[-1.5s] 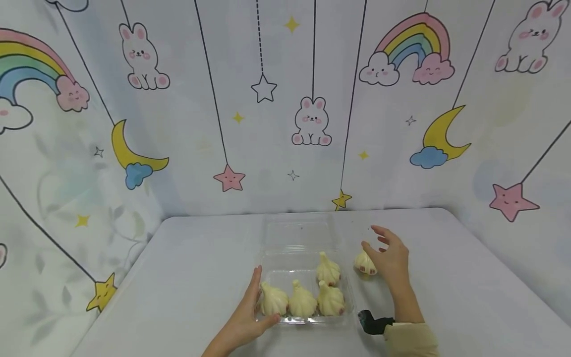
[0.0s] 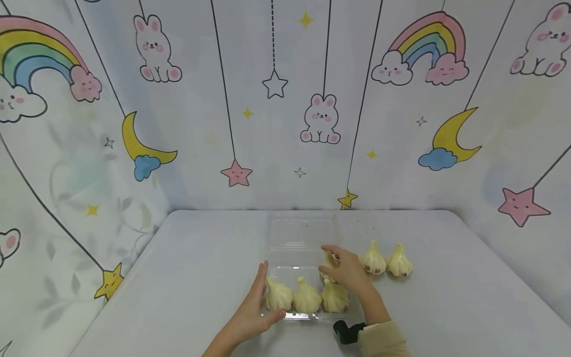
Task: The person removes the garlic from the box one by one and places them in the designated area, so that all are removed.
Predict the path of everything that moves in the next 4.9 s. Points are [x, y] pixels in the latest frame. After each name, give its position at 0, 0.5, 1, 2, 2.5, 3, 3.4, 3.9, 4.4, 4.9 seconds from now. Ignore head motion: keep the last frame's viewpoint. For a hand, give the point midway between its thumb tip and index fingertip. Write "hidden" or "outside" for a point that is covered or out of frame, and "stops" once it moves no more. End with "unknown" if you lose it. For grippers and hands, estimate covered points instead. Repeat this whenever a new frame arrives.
garlic bulb: [331, 266] [326, 265] [325, 264] [346, 255] [360, 250] [386, 245] [400, 245] [421, 249] [426, 254] [429, 259]
right hand: [322, 258] [317, 259] [316, 259] [344, 247] [359, 241] [385, 237] [402, 235] [422, 240] [427, 245] [429, 250]

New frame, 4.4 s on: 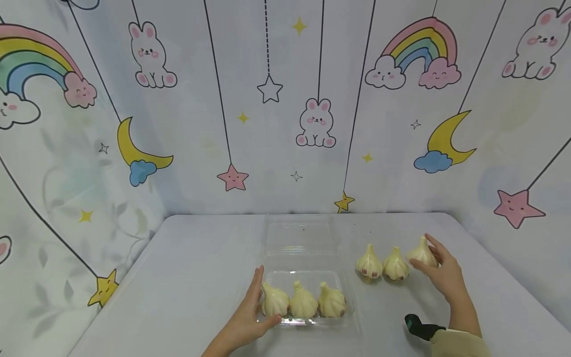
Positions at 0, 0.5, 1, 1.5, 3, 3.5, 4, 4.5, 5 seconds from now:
garlic bulb: [422, 257] [425, 262] [423, 264] [423, 265] hidden [422, 269] stops
right hand: [422, 247] [425, 253] [423, 257] [423, 258] [402, 242] [367, 244] [337, 250] [306, 259] [281, 267]

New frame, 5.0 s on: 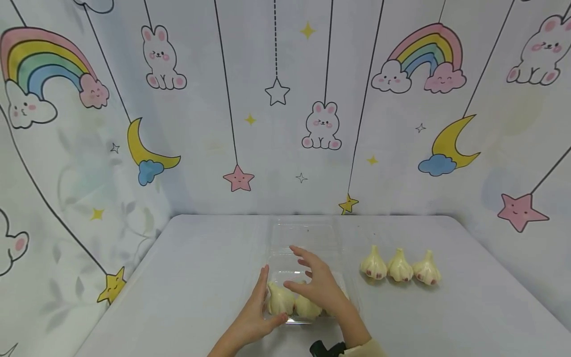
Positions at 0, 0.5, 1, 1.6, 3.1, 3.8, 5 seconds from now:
garlic bulb: [281, 299] [281, 299] [281, 299] [281, 299] [287, 266] [304, 260] [354, 261]
right hand: [288, 266] [279, 277] [276, 291] [278, 302] [283, 263] [302, 255] [352, 255]

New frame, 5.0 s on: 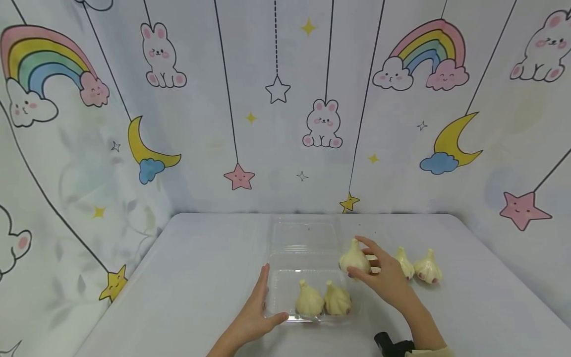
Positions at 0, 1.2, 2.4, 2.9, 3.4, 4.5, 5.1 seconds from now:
garlic bulb: [354, 260] [381, 274] [384, 288] stops
right hand: [353, 254] [381, 268] [382, 279] [383, 275] [381, 266] [345, 266] [322, 267]

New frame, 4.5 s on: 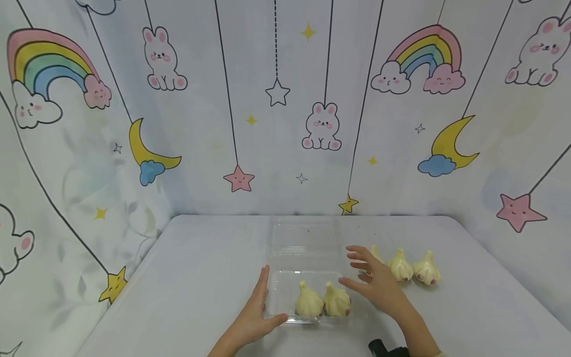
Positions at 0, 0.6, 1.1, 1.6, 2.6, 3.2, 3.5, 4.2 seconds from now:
garlic bulb: [309, 301] [309, 301] [309, 301] [309, 301] [309, 300] [308, 300] [309, 298] [312, 281]
right hand: [344, 266] [322, 267] [309, 274] [302, 284] [301, 300] [303, 302] [304, 299] [307, 272]

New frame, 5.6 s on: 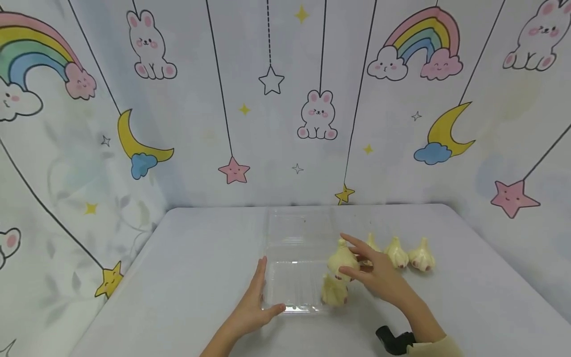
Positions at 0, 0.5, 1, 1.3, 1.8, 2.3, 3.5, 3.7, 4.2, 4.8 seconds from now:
garlic bulb: [343, 261] [362, 259] [384, 259] [394, 260] [406, 263] [408, 269] [403, 277] stops
right hand: [343, 253] [364, 251] [385, 252] [397, 252] [409, 254] [409, 262] [403, 269] [406, 267] [405, 261] [393, 258]

